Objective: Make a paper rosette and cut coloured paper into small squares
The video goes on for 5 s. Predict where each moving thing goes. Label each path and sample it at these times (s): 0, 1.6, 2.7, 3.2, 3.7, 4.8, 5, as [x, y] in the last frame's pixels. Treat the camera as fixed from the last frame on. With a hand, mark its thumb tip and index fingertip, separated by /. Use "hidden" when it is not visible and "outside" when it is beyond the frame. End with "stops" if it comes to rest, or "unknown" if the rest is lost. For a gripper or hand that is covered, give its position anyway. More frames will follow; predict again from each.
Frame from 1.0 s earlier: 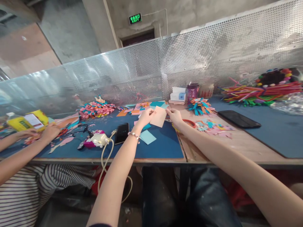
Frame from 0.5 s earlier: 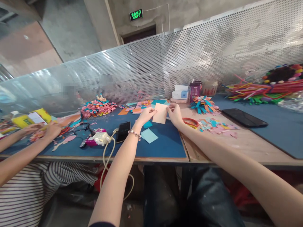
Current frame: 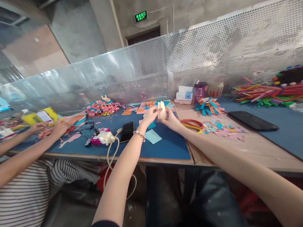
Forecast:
peach paper sheet: [162, 110] [158, 108] [147, 102] [144, 102] [143, 99] [154, 97] [155, 97]
scissors with yellow and red handles: [191, 125] [185, 126] [176, 112] [180, 106] [177, 110] [179, 114] [179, 113]
left hand: [163, 109]/[159, 114] [155, 112]/[155, 108] [147, 110]/[146, 105] [143, 108]/[144, 106] [143, 106]/[141, 102] [155, 103]/[154, 100] [156, 103]/[156, 102]
right hand: [158, 120]/[163, 107] [183, 126]/[191, 124] [173, 116]/[175, 116] [178, 103]/[179, 113] [173, 111]/[171, 110] [177, 119]/[176, 118] [176, 118]/[176, 118]

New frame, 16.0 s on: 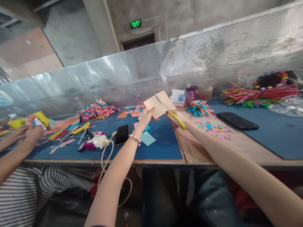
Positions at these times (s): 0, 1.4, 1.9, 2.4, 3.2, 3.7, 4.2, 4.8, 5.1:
peach paper sheet: [158, 105] [152, 110] [153, 120] [155, 114] [160, 117] stops
scissors with yellow and red handles: [172, 115] [172, 117] [173, 124] [174, 126] stops
left hand: [156, 107]/[159, 108] [153, 111]/[155, 111] [153, 121]/[156, 117] [157, 118]/[161, 120] [160, 116]/[160, 112] stops
right hand: [167, 115]/[169, 118] [168, 117]/[171, 120] [169, 120]/[172, 118] [163, 117]/[162, 117] [164, 116]/[165, 110] stops

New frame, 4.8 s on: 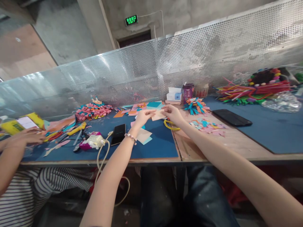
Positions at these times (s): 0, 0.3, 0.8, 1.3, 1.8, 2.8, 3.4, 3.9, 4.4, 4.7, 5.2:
right hand: [162, 113]/[162, 109] [162, 112]/[161, 110] [159, 112]/[161, 108] [156, 114]/[156, 115] [154, 116]/[154, 116] [154, 118]/[152, 116] [153, 118]/[152, 118] [153, 117]/[156, 121] [156, 115]/[159, 117] [156, 116]/[158, 116] [155, 118]/[156, 118]

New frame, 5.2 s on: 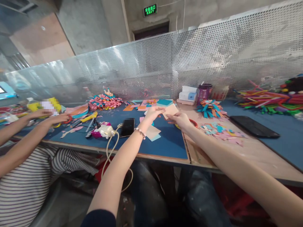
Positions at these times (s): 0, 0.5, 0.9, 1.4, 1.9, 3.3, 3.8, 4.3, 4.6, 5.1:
peach paper sheet: [170, 111] [170, 111] [170, 112] [168, 112] [165, 109] [147, 101] [161, 108] [161, 107] [161, 108] [165, 108]
peach paper piece: [153, 132] [153, 132] [153, 132] [153, 132] [153, 132] [160, 118] [165, 120] stops
left hand: [166, 110]/[167, 109] [166, 110]/[167, 109] [166, 111]/[166, 111] [164, 111]/[164, 111] [161, 110]/[162, 109] [145, 104]/[144, 101] [160, 109]/[157, 100] [164, 108]/[163, 104] [165, 110]/[160, 101] [167, 111]/[163, 102]
right hand: [166, 115]/[167, 116] [168, 114]/[167, 115] [167, 116]/[166, 116] [167, 114]/[167, 115] [168, 110]/[168, 111] [157, 120]/[158, 112] [162, 115]/[165, 106] [164, 116]/[166, 102] [165, 115]/[164, 106] [171, 111]/[169, 109]

